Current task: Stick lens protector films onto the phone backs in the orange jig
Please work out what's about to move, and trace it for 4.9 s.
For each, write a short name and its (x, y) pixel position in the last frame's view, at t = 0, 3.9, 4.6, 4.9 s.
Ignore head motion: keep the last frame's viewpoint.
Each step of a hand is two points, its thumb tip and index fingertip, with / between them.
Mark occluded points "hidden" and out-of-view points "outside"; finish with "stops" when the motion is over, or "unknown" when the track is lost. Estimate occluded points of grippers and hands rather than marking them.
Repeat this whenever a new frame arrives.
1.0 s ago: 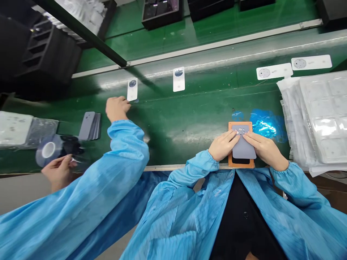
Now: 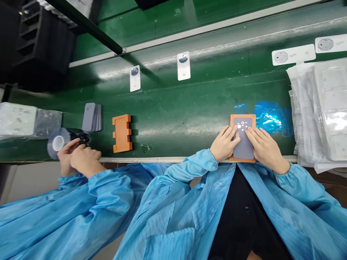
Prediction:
white phone back with grey inner side: (243, 139) (260, 45) stops
white phone back with grey inner side: (184, 66) hidden (224, 118) (232, 124)
right hand: (255, 144)/(246, 131) (242, 135)/(239, 130) (238, 129)/(238, 127) (243, 124)/(242, 125)

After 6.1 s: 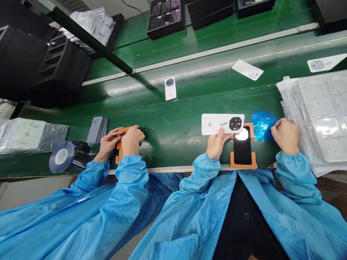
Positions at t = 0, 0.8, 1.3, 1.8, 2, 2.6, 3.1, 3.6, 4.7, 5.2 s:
white phone back with grey inner side: (223, 123) (245, 143) (243, 145) (243, 144) (243, 145) (280, 143) (277, 140) (272, 130) (245, 77) (245, 77)
white phone back with grey inner side: (170, 88) (170, 88) (170, 88) (170, 88) (170, 88) (170, 88) (170, 88) (170, 88) (204, 64) (212, 120)
left hand: (225, 126)/(226, 122) (238, 144)/(246, 140) (235, 145)/(242, 136) (234, 153)/(242, 143) (234, 152)/(242, 141) (247, 144)/(248, 143) (254, 148)/(246, 150) (254, 139)/(244, 142) (209, 45)/(206, 48) (209, 108)/(209, 112)
right hand: (276, 122)/(278, 128) (258, 143)/(247, 139) (249, 143)/(243, 133) (255, 152)/(245, 138) (254, 151)/(243, 137) (274, 143)/(276, 141) (259, 143)/(263, 142) (260, 133)/(257, 126) outside outside

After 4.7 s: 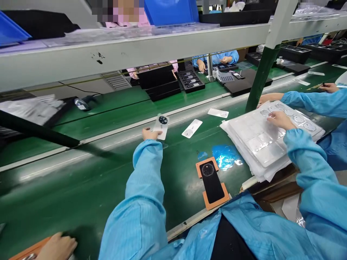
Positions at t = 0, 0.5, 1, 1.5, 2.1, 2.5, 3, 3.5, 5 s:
white phone back with grey inner side: (161, 126) (175, 168) (170, 178) (174, 180) (187, 171) (192, 170) (195, 166) hidden (211, 179)
round lens protector film: hidden (264, 111) (208, 168) (208, 169) (204, 170) (204, 170) (204, 170) (204, 170) hidden
left hand: (163, 116)/(161, 117) (171, 158)/(172, 161) (172, 177)/(170, 173) (178, 174)/(174, 172) (190, 170)/(192, 169) (197, 172)/(198, 169) (192, 169)/(195, 168) unknown
right hand: (267, 119)/(269, 119) (263, 113)/(263, 110) (212, 170)/(207, 169) (214, 173)/(208, 174) (199, 168)/(200, 168) (202, 165)/(200, 167) (212, 159)/(211, 161) (228, 158)/(225, 155) (224, 183)/(211, 173)

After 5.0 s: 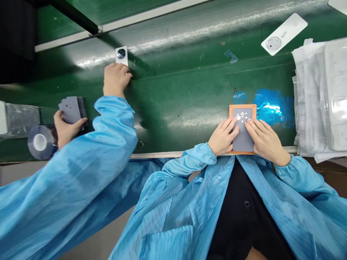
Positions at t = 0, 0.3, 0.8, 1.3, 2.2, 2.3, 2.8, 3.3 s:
white phone back with grey inner side: (243, 130) (255, 135) (281, 135) (276, 122) (276, 13) stops
left hand: (232, 140)/(240, 129) (239, 131)/(234, 112) (264, 138)/(263, 137) (256, 130)/(245, 133) (211, 77)/(210, 81) (213, 79)/(210, 86) (215, 81)/(212, 89) (217, 86)/(215, 93)
right hand: (254, 138)/(244, 123) (259, 135)/(251, 130) (286, 130)/(286, 127) (255, 126)/(262, 123) outside outside outside (279, 119)/(278, 113)

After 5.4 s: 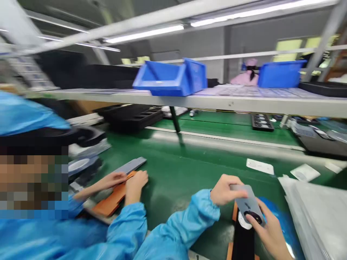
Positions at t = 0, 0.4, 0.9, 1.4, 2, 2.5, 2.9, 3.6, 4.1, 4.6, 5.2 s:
white phone back with grey inner side: (247, 204) (247, 217) (251, 232) (243, 206) (251, 208) (250, 210) (253, 212) (239, 193) (249, 230) (251, 233) (250, 240)
left hand: (246, 191)/(241, 191) (250, 220)/(246, 222) (257, 226)/(248, 236) (250, 211)/(242, 221) (252, 214)/(256, 212) (251, 215)/(256, 210) (255, 217)/(259, 211) (236, 195)/(238, 194) (238, 233)/(250, 226) (241, 241)/(251, 233) (236, 235)/(242, 230)
right hand: (249, 219)/(250, 213) (250, 230)/(245, 229) (244, 245)/(244, 237) (244, 218)/(253, 216) (262, 216)/(260, 214) (263, 214)/(260, 213) (264, 215)/(261, 211) (276, 218)/(276, 220) (276, 238)/(269, 225) (265, 251)/(251, 235) (260, 243)/(249, 223)

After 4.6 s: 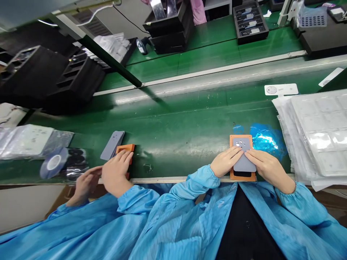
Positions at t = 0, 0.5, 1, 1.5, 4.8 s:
white phone back with grey inner side: (244, 155) (244, 157) (243, 157) (266, 146) (259, 90)
white phone back with grey inner side: (96, 175) (96, 175) (96, 175) (96, 175) (203, 132)
left hand: (237, 160)/(244, 153) (233, 157)/(237, 152) (232, 165)/(237, 158) (240, 150)/(236, 139) (188, 119)/(186, 117)
right hand: (256, 161)/(244, 155) (252, 156)/(242, 147) (253, 161)/(243, 150) (266, 153)/(265, 148) outside

